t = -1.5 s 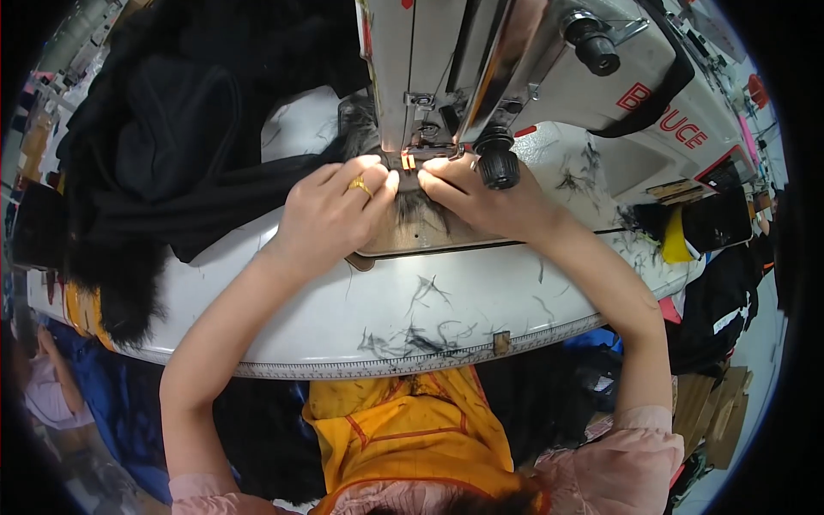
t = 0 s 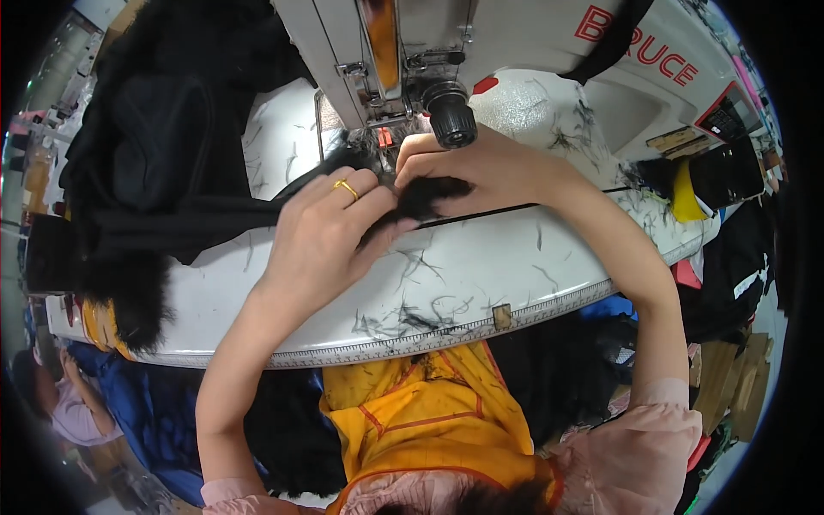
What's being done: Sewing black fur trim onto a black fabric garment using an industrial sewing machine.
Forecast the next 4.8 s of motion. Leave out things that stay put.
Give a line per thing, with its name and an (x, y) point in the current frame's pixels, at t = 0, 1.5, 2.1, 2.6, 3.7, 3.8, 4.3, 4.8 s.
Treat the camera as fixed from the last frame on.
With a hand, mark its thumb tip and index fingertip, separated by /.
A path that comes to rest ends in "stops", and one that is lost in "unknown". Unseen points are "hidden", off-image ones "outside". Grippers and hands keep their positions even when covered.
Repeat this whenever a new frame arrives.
black fur-trimmed garment: (180, 167) (172, 156) (165, 153) (164, 156) (166, 163) (167, 154) (172, 156) (172, 167)
left hand: (396, 227)/(385, 207) (357, 219)/(355, 197) (357, 215)/(368, 199) (341, 160)/(356, 142) (368, 195)/(382, 180) (366, 168)/(384, 158) (332, 169)/(354, 156) (332, 158)/(350, 146)
right hand: (430, 210)/(403, 184) (431, 203)/(427, 180) (460, 180)/(426, 163) (445, 149)/(425, 139) (420, 149)/(406, 144) (430, 150)/(412, 144) (456, 162)/(444, 150) (449, 150)/(460, 149)

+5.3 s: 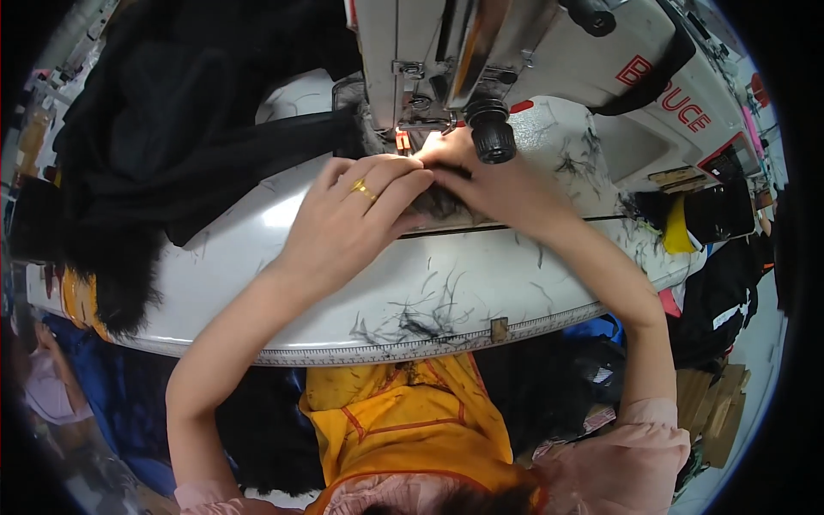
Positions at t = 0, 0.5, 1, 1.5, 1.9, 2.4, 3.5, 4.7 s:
black fur-trimmed garment: (174, 142) (173, 142) (157, 145) (190, 122) (186, 127) (178, 136) (198, 134) (198, 132)
left hand: (405, 209)/(414, 182) (355, 163)/(371, 148) (235, 201)/(241, 152) (347, 102)/(361, 72) (352, 148)/(369, 132) (367, 161)/(375, 140) (359, 194)/(374, 180) (354, 142)/(383, 140)
right hand: (429, 170)/(428, 155) (442, 156)/(466, 149) (471, 151)/(453, 135) (443, 163)/(414, 154) (457, 140)/(445, 136) (461, 158)/(433, 150) (444, 192)/(430, 167) (459, 154)/(473, 149)

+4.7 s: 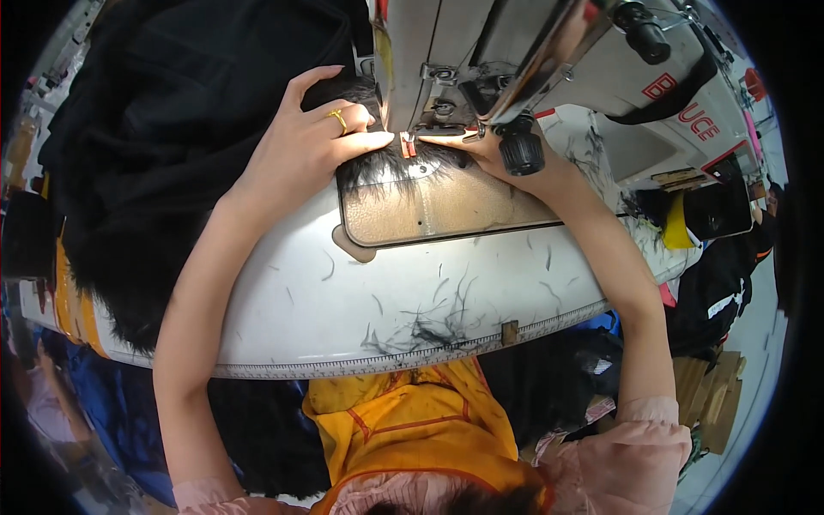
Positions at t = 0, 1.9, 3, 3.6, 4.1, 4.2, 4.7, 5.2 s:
black fur-trimmed garment: (187, 135) (176, 124) (184, 116) (192, 134) (182, 155) (184, 124) (194, 72) (243, 127)
left hand: (353, 142)/(384, 140) (342, 169)/(341, 176) (329, 158)/(338, 154) (357, 173)/(385, 153) (348, 152)/(383, 129) (338, 153)/(369, 133) (305, 101)/(317, 84) (352, 91)/(357, 84)
right hand: (459, 151)/(474, 146) (463, 172)/(452, 164) (458, 167)/(465, 161) (481, 162)/(497, 159) (483, 90)/(480, 77) (499, 72)/(495, 59) (535, 32)/(535, 21) (546, 17)/(548, 6)

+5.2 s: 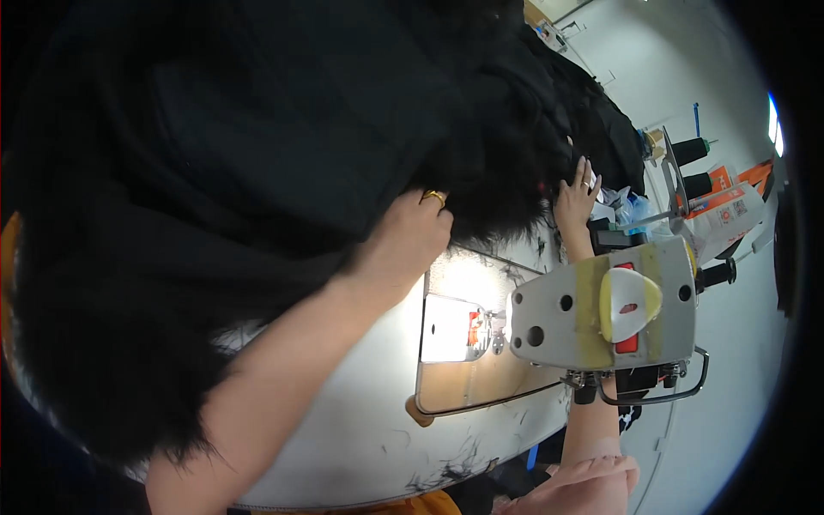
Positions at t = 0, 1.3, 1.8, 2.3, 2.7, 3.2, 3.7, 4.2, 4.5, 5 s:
black fur-trimmed garment: (245, 167) (282, 88) (223, 80) (316, 306) (321, 292) (329, 230) (336, 235) (294, 203) (279, 184) (242, 180)
left hand: (419, 232)/(424, 225) (439, 248)/(447, 230) (412, 224)/(426, 204) (382, 312)/(407, 291) (416, 323)/(423, 309) (421, 333)/(434, 316) (425, 338)/(435, 322) (429, 310)/(432, 299) (439, 302)/(442, 289) (376, 267)/(392, 245)
right hand: (556, 196)/(560, 185) (503, 251)/(509, 228) (437, 263)/(450, 232) (456, 349)/(456, 320) (475, 347)/(473, 328) (468, 353)/(470, 343) (459, 351)/(463, 330) (466, 329)/(473, 311) (457, 313)/(464, 304) (494, 288)/(503, 288)

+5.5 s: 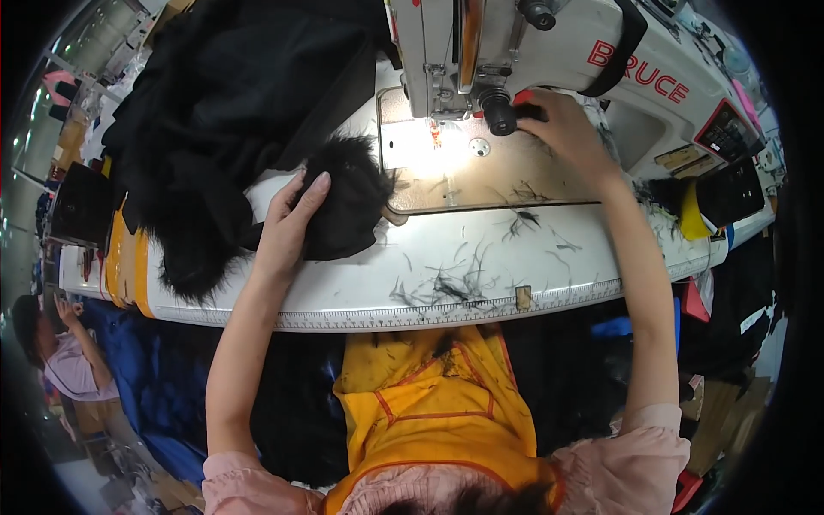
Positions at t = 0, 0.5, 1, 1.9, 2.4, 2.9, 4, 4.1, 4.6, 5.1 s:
black fur-trimmed garment: (238, 122) (248, 137) (230, 140) (226, 159) (225, 163) (250, 151) (255, 117) (258, 114) (266, 108) (269, 113)
black fur piece: (530, 113) (511, 149) (408, 178) (421, 219) (416, 213) (383, 188) (442, 178) (440, 176) (431, 183) (434, 178)
left hand: (318, 175)/(315, 173) (402, 185)/(405, 188) (366, 184)/(354, 162) (400, 231)/(392, 206) (411, 250)/(395, 233) (359, 260)/(374, 233) (408, 185)/(427, 159) (410, 184)/(432, 158) (400, 193)/(422, 169) (399, 176)/(426, 160)
right hand: (513, 124)/(515, 105) (535, 177)/(528, 175) (452, 222)/(451, 202) (457, 228)/(445, 223) (446, 236)/(444, 231) (387, 235)/(364, 218) (488, 185)/(463, 168) (487, 183)/(454, 169) (476, 190)/(449, 181) (483, 187)/(472, 177)

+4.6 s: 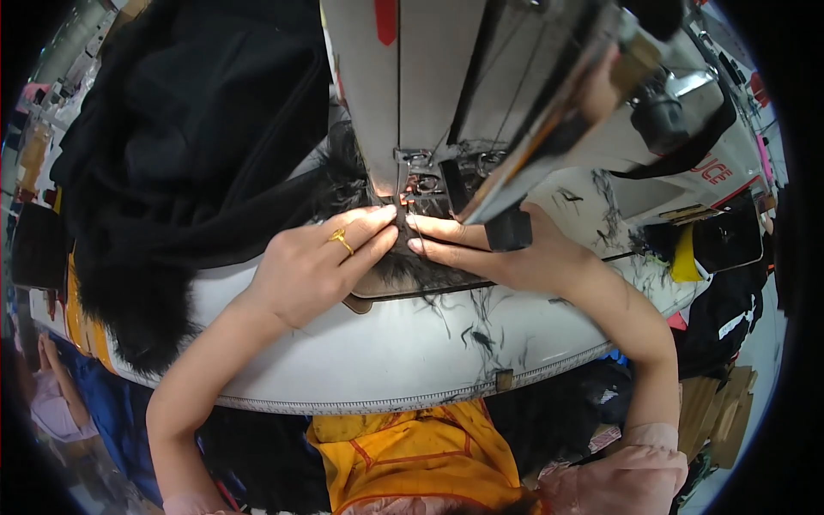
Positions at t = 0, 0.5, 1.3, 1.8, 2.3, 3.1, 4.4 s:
black fur-trimmed garment: (193, 161) (200, 163) (198, 168) (191, 170) (188, 181) (193, 184) (192, 171)
black fur piece: (399, 247) (402, 236) (402, 220) (410, 236) (426, 257) (416, 257) (408, 219)
left hand: (361, 259)/(388, 230) (360, 237)/(393, 218) (353, 230)/(383, 206) (381, 235)/(397, 204) (379, 283)/(395, 256) (378, 266)/(390, 256) (346, 224)/(374, 206)
right hand: (453, 253)/(421, 244) (460, 241)/(448, 231) (457, 236)/(431, 217) (465, 226)/(452, 217) (475, 272)/(456, 246) (464, 244)/(440, 238) (482, 209)/(488, 205)

